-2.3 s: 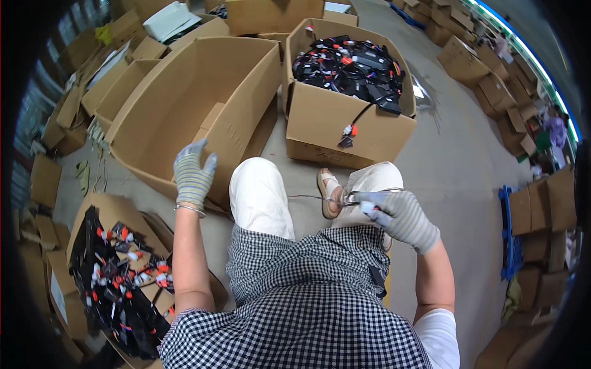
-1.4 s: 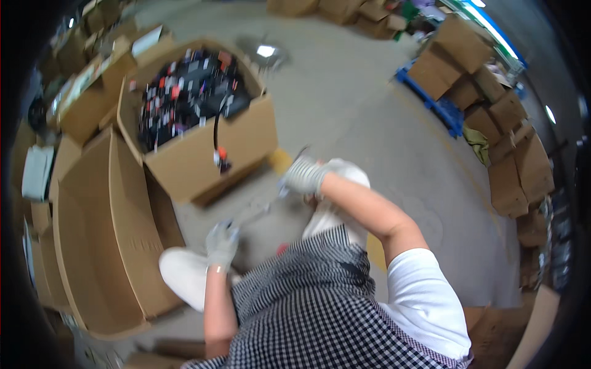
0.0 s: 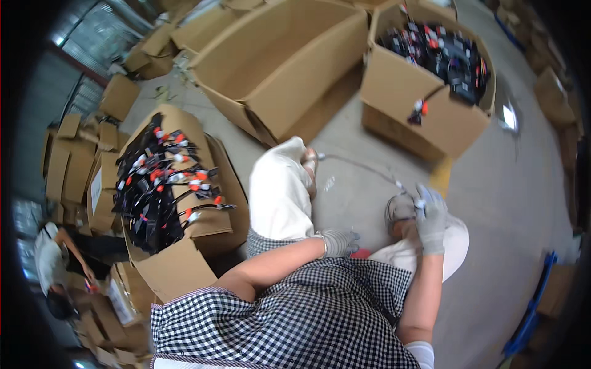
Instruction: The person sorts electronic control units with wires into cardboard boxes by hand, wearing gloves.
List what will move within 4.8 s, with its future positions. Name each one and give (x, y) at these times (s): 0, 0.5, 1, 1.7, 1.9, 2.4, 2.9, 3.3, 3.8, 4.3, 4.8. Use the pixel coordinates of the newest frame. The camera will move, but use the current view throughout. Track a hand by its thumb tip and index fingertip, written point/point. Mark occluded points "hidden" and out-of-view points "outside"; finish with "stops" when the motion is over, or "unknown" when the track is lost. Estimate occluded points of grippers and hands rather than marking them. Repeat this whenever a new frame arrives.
cardboard box full of control units: (428, 81) (428, 81) (428, 81) (428, 81) (428, 81) (428, 81) (429, 75) (430, 69) (443, 49) (445, 43) (444, 26)
long thin cable with white connectors: (399, 189) (438, 225) (431, 220) (398, 199) (413, 194) (429, 178) (420, 177) (425, 170) (399, 128) (333, 116) (270, 110)
left hand: (354, 251)/(356, 239) (345, 276)/(347, 260) (334, 264)/(340, 243) (280, 240)/(275, 237) (274, 170)/(270, 164) (357, 64)/(354, 51) (367, 49)/(360, 51) (364, 57)/(357, 58) (360, 59)/(351, 61) (363, 60)/(350, 67) (363, 64)/(353, 69)
right hand: (421, 200)/(422, 186) (543, 284)/(552, 268) (513, 273)/(523, 264) (478, 224)/(487, 211) (484, 236)/(494, 222) (522, 173)/(516, 170) (487, 106)/(494, 111) (487, 114)/(491, 119) (495, 116)/(496, 127) (496, 124)/(499, 133) (504, 128)/(512, 144)

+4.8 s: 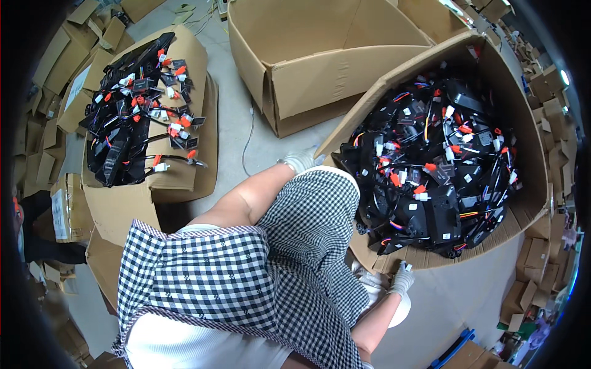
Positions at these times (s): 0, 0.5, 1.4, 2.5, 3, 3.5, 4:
cardboard box full of control units: (434, 157) (437, 163) (427, 185) (423, 237) stops
long thin cable with white connectors: (248, 148) (245, 163) (399, 262) (416, 288) (369, 308) (366, 304) (364, 302)
large empty cardboard box: (323, 51) (310, 54) (328, 197) stops
left hand: (320, 155)/(316, 147) (293, 80)/(283, 55) (354, 208)/(367, 194) (314, 275)/(327, 263) (320, 274)/(335, 262) (325, 278)/(336, 265) (322, 268)/(333, 258)
right hand: (402, 257)/(401, 267) (398, 266)/(398, 262) (401, 259)/(396, 265) (410, 282)/(423, 281) (345, 301)/(337, 290) (332, 286)/(336, 283) (333, 278)/(328, 276)

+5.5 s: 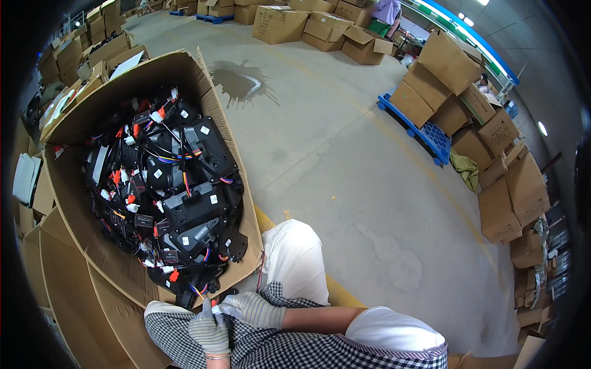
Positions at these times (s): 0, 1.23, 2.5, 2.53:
long thin cable with white connectors: (260, 272) hidden (245, 275) (245, 275)
left hand: (219, 312)/(207, 301) (183, 301)/(173, 294) (143, 297)/(133, 300) (142, 296)/(133, 299)
right hand: (223, 308)/(228, 305) (253, 242)/(257, 237) (214, 288)/(221, 292) (215, 289)/(221, 292)

